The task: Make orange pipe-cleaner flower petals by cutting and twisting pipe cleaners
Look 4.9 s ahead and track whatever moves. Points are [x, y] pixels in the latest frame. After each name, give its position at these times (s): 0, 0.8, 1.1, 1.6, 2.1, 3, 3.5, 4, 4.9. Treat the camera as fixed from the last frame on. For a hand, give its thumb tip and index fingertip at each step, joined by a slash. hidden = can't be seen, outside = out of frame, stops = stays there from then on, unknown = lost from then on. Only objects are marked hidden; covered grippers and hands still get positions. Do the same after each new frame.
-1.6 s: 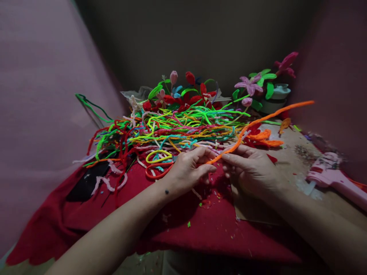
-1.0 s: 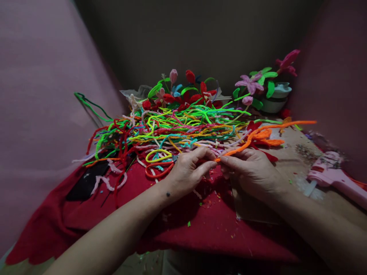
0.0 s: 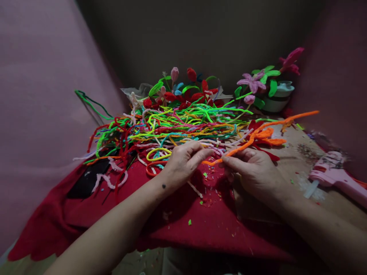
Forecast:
orange pipe cleaner: [256, 133] [254, 129] [254, 129] [255, 130] [254, 133] [239, 136] [238, 136] [230, 143] [213, 138]
scissors with red and yellow handles: [166, 160] [166, 160] [171, 159] [169, 159] [186, 172] [190, 173] [192, 176] [192, 179] [186, 172]
left hand: [213, 153]/[209, 160] [212, 161]/[212, 167] [164, 160]/[167, 163] [158, 160]/[159, 161] [168, 174]/[172, 179] [173, 177]/[175, 185] [175, 184]/[178, 188] [174, 181]/[178, 183] [169, 180]/[173, 186]
right hand: [222, 158]/[222, 163] [221, 160]/[222, 167] [225, 156]/[224, 162] [225, 155]/[225, 160] [225, 155]/[229, 162] [228, 162]/[233, 168] [228, 161]/[232, 168] [228, 174]/[235, 182] [223, 163]/[219, 171]

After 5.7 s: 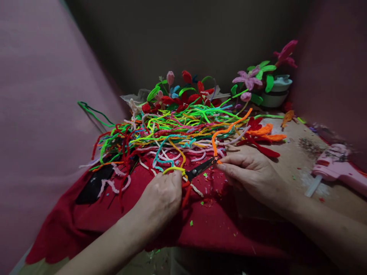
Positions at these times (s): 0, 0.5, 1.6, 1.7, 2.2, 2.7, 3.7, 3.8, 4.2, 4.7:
orange pipe cleaner: [214, 138] [217, 140] [227, 140] [227, 140] [231, 142] [226, 144] [235, 148] [236, 146] [239, 149] [240, 140]
scissors with red and yellow handles: [186, 177] [191, 182] [197, 183] [200, 188] [200, 178] [179, 161] [200, 154] [199, 153] [201, 151] [204, 184]
left hand: [171, 185]/[178, 189] [182, 196]/[184, 192] [195, 204]/[192, 200] [205, 202]/[197, 213] [194, 196]/[194, 196] [187, 171]/[181, 174] [216, 174]/[209, 164] [215, 175]/[209, 165] [209, 174]/[204, 167] [192, 203]/[192, 198]
right hand: [220, 166]/[224, 180] [221, 162]/[222, 173] [228, 162]/[225, 175] [228, 162]/[227, 176] [227, 162]/[226, 173] [224, 167]/[224, 178] [221, 167]/[211, 166] [219, 169]/[213, 170] [219, 171]/[216, 176] [230, 160]/[227, 164]

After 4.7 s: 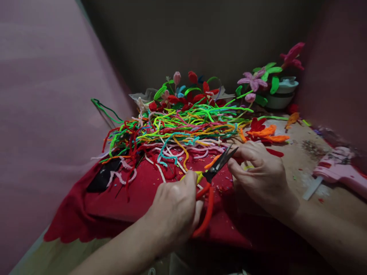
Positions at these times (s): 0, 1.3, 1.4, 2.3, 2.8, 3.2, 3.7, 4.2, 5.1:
orange pipe cleaner: [241, 138] [243, 140] [243, 140] [223, 157] [220, 158] [212, 169] [203, 164] [202, 169] [178, 156]
scissors with red and yellow handles: [205, 178] [198, 185] [197, 185] [176, 161] stops
left hand: [193, 195]/[194, 191] [185, 198]/[190, 199] [182, 198]/[189, 198] [169, 166]/[167, 164] [213, 166]/[215, 167] [193, 182]/[191, 193] [173, 187]/[167, 198] [170, 200]/[158, 214] [192, 158]/[192, 148]
right hand: [231, 157]/[228, 161] [229, 159]/[227, 162] [229, 159]/[226, 162] [228, 161]/[226, 162] [225, 163]/[220, 164] [222, 158]/[217, 163] [227, 145]/[221, 148] [239, 135]/[227, 132] [223, 160]/[215, 157]

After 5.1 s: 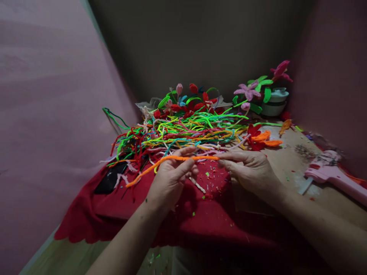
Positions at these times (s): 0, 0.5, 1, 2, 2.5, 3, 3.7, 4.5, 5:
orange pipe cleaner: [181, 158] [179, 147] [177, 142] [182, 149] [194, 141] [201, 142] [202, 146] [200, 147] [199, 148]
scissors with red and yellow handles: [157, 168] [157, 168] [157, 168] [157, 168] [179, 163] [174, 163] [185, 172] [187, 174] [186, 176]
left hand: [193, 159]/[193, 151] [192, 145]/[204, 151] [183, 134]/[196, 135] [186, 140]/[193, 142] [175, 174]/[174, 169] [165, 171]/[166, 168] [172, 178]/[173, 180] [174, 181]/[178, 184] [174, 183]/[175, 187]
right hand: [220, 162]/[213, 159] [213, 173]/[216, 185] [213, 170]/[212, 176] [213, 167]/[216, 175] [216, 165]/[217, 169] [216, 163]/[219, 169] [216, 164]/[216, 169] [216, 165]/[213, 165] [218, 169]/[216, 166]

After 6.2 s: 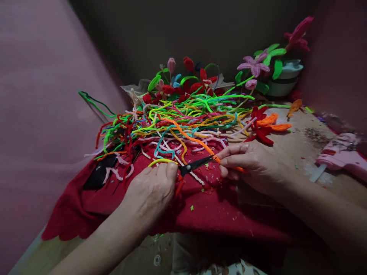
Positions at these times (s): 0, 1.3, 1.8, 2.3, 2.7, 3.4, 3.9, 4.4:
orange pipe cleaner: [196, 141] [195, 141] [195, 142] [194, 144] [193, 146] [183, 132] [180, 127] [177, 127]
scissors with red and yellow handles: [181, 170] [182, 174] [181, 172] [182, 174] [183, 174] [164, 160] stops
left hand: [164, 177]/[167, 182] [167, 183]/[171, 186] [165, 182]/[169, 185] [168, 182]/[170, 187] [169, 183]/[170, 188] [181, 153]/[182, 148] [182, 121]/[185, 126] [168, 116]/[169, 116]
right hand: [220, 164]/[218, 163] [220, 159]/[218, 155] [221, 160]/[217, 156] [221, 161]/[217, 157] [221, 162]/[218, 159] [216, 161]/[212, 157] [212, 166]/[215, 172] [216, 159]/[211, 169]

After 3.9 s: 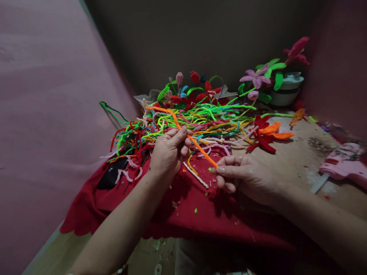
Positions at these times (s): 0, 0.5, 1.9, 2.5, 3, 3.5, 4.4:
orange pipe cleaner: [187, 134] [184, 134] [226, 145] [218, 136] [210, 134] [201, 134] [201, 140]
left hand: [189, 129]/[191, 133] [176, 124]/[177, 124] [231, 148]/[231, 144] [227, 137]/[225, 140] [217, 132]/[213, 142] [206, 137]/[200, 145] [211, 144]/[203, 156]
right hand: [215, 170]/[218, 176] [219, 164]/[215, 173] [224, 151]/[222, 162] [226, 154]/[220, 155] [215, 150]/[214, 162] [215, 160]/[214, 168] [210, 155]/[213, 165]

